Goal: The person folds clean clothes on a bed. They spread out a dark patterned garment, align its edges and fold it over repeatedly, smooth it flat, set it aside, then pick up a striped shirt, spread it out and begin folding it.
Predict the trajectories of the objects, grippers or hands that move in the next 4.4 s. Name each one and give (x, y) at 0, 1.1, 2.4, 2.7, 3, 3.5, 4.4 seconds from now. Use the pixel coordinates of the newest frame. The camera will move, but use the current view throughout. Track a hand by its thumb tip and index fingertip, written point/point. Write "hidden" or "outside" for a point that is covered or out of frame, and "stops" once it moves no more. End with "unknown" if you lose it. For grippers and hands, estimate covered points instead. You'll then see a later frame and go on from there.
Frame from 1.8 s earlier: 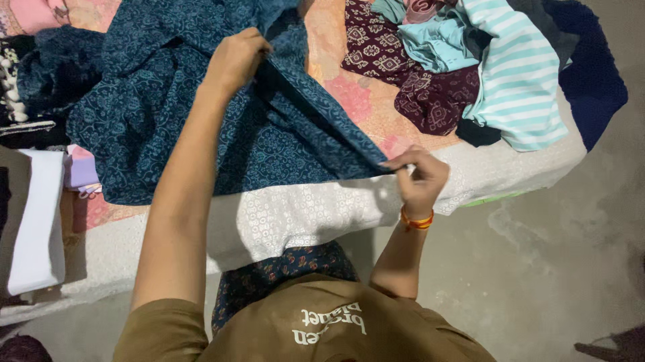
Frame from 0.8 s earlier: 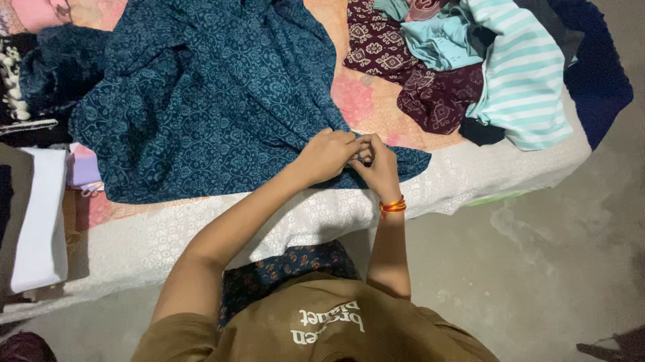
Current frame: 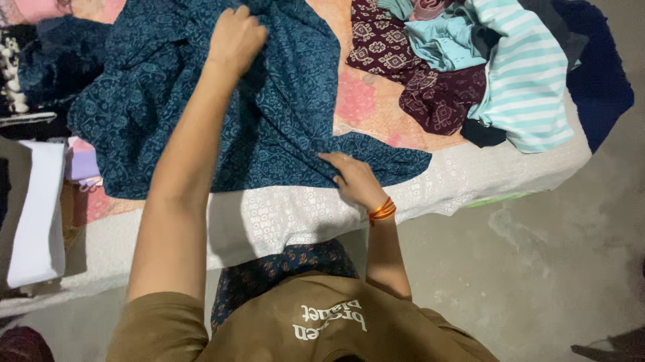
dark teal patterned garment: (242, 106) (210, 99) (254, 97) (254, 100) (227, 103) (231, 108) (242, 83)
left hand: (260, 39)/(257, 42) (320, 114)/(315, 102) unknown
right hand: (336, 179)/(321, 154) (323, 190)/(303, 176) (407, 106)/(404, 73) (394, 96)/(411, 62) (333, 112)/(346, 95) (320, 121)/(328, 113) (336, 120)/(340, 117)

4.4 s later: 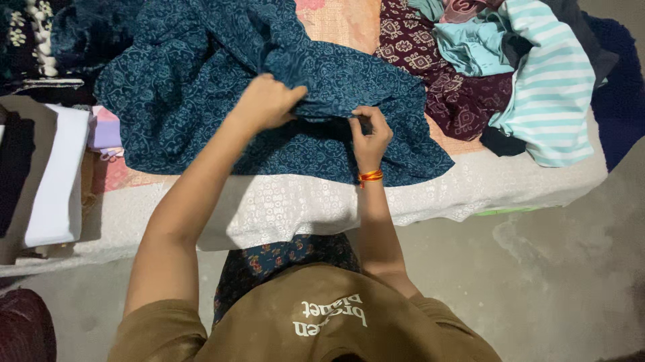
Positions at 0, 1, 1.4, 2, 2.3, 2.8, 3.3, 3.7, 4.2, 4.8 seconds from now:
dark teal patterned garment: (262, 70) (268, 95) (263, 95) (265, 98) (266, 91) (259, 96) (293, 86) (286, 92) (296, 88) (306, 84)
left hand: (289, 114)/(294, 96) (221, 63)/(216, 46) (252, 164)/(247, 143) (205, 135)/(207, 122) (206, 62)/(208, 53) (347, 118)/(364, 87) (198, 83)/(188, 66) (171, 113)/(134, 101) (182, 138)/(151, 132) (287, 168)/(276, 152)
right hand: (353, 116)/(358, 113) (378, 110)/(382, 108) (368, 127)/(372, 118) (353, 123)/(347, 113) (351, 91)/(354, 70) (353, 75)/(348, 66) outside (374, 27)/(399, 3) (273, 138)/(268, 122) (278, 144)/(280, 120)

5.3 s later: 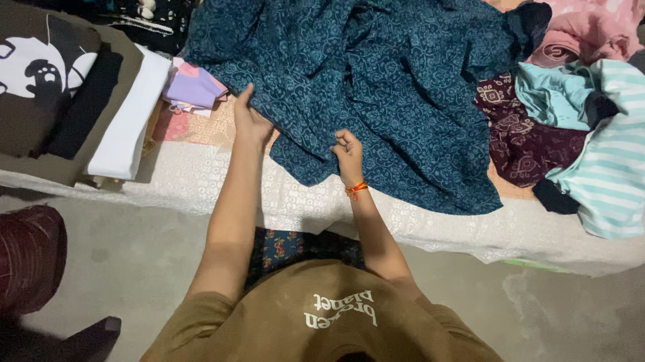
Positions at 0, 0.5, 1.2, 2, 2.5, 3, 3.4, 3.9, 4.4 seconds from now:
dark teal patterned garment: (363, 85) (342, 83) (331, 90) (330, 88) (324, 76) (314, 78) (303, 81) (297, 80) (298, 86)
left hand: (251, 79)/(263, 71) (142, 33)/(159, 8) (194, 84)/(148, 100) (262, 63)/(255, 60) outside outside (53, 7)/outside (49, 23)/(51, 13) (32, 28)/(39, 24)
right hand: (330, 145)/(330, 136) (326, 147)/(327, 141) (326, 142)/(323, 134) (324, 145)/(321, 138) (329, 138)/(328, 130) (350, 82)/(365, 61) (355, 60)/(371, 50) (303, 75)/(327, 48) (359, 73)/(375, 58)

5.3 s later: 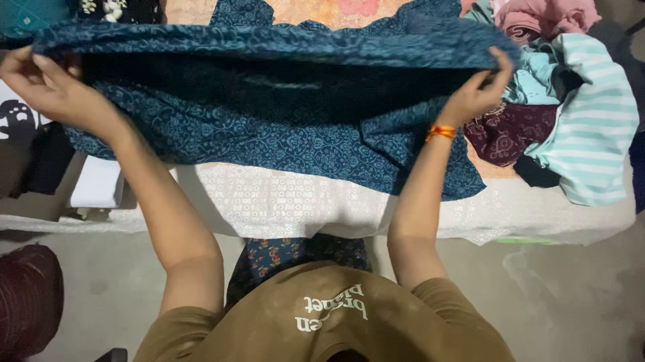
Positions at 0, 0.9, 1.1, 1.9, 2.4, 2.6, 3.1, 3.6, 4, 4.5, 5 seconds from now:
dark teal patterned garment: (282, 90) (280, 100) (279, 99) (281, 96) (280, 99) (282, 99) (279, 99) (278, 99) (282, 100) (284, 100) (288, 103)
left hand: (40, 51)/(27, 45) (311, 119)/(318, 96) (299, 122)/(311, 109) (299, 121)/(305, 111) (300, 135)/(307, 124) (305, 145)/(308, 136) (303, 148)/(308, 142) (301, 147)/(306, 141) (314, 144)/(314, 140) (231, 121)/(231, 113) (165, 127)/(160, 118)
right hand: (483, 72)/(491, 52) (321, 118)/(319, 103) (368, 111)/(382, 101) (399, 117)/(417, 103) (417, 78)/(427, 71) (413, 83)/(425, 74) (391, 100)/(394, 93) (387, 145)/(411, 95) (442, 106)/(455, 103) (463, 118)/(473, 103) (419, 111)/(456, 95)

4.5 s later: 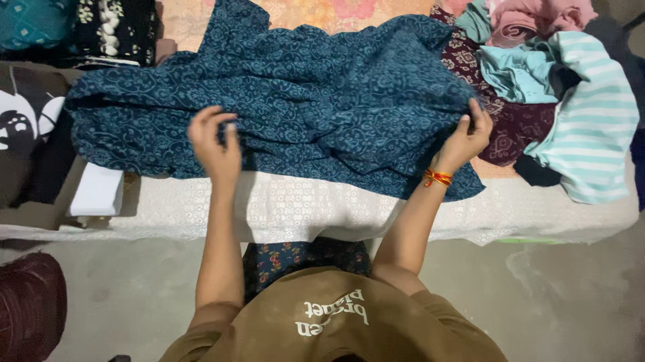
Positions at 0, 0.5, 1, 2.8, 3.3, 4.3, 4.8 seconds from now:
dark teal patterned garment: (282, 104) (286, 107) (288, 108) (337, 44) (323, 68) (328, 76) (355, 82)
left hand: (230, 126)/(230, 118) (165, 133)/(159, 124) (139, 124)/(118, 101) (236, 70)/(219, 27) (257, 134)/(252, 121) (257, 133)/(250, 121) (323, 148)/(331, 151)
right hand: (462, 117)/(471, 103) (417, 112)/(455, 95) (330, 138)/(326, 118) (510, 77)/(533, 67) (410, 140)/(444, 123) (392, 144)/(427, 114) (355, 110)/(360, 99)

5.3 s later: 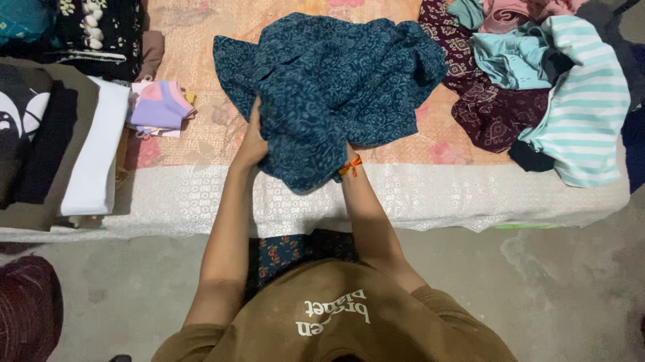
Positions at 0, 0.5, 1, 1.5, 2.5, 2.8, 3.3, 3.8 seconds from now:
dark teal patterned garment: (322, 90) (328, 92) (373, 93) (332, 88) (328, 95) (338, 102) (341, 111) (339, 118)
left hand: (290, 136)/(258, 90) (295, 140)/(272, 97) (216, 104)/(209, 82) (266, 106)/(237, 72) (315, 162)/(316, 166) (253, 105)/(233, 73) (266, 121)/(275, 113) (244, 108)/(251, 134)
right hand: (317, 114)/(304, 106) (352, 94)/(350, 78) (443, 30)/outside (398, 83)/(429, 75) (346, 96)/(332, 85) (356, 104)/(340, 92) (365, 114)/(346, 101) (408, 141)/(386, 129)

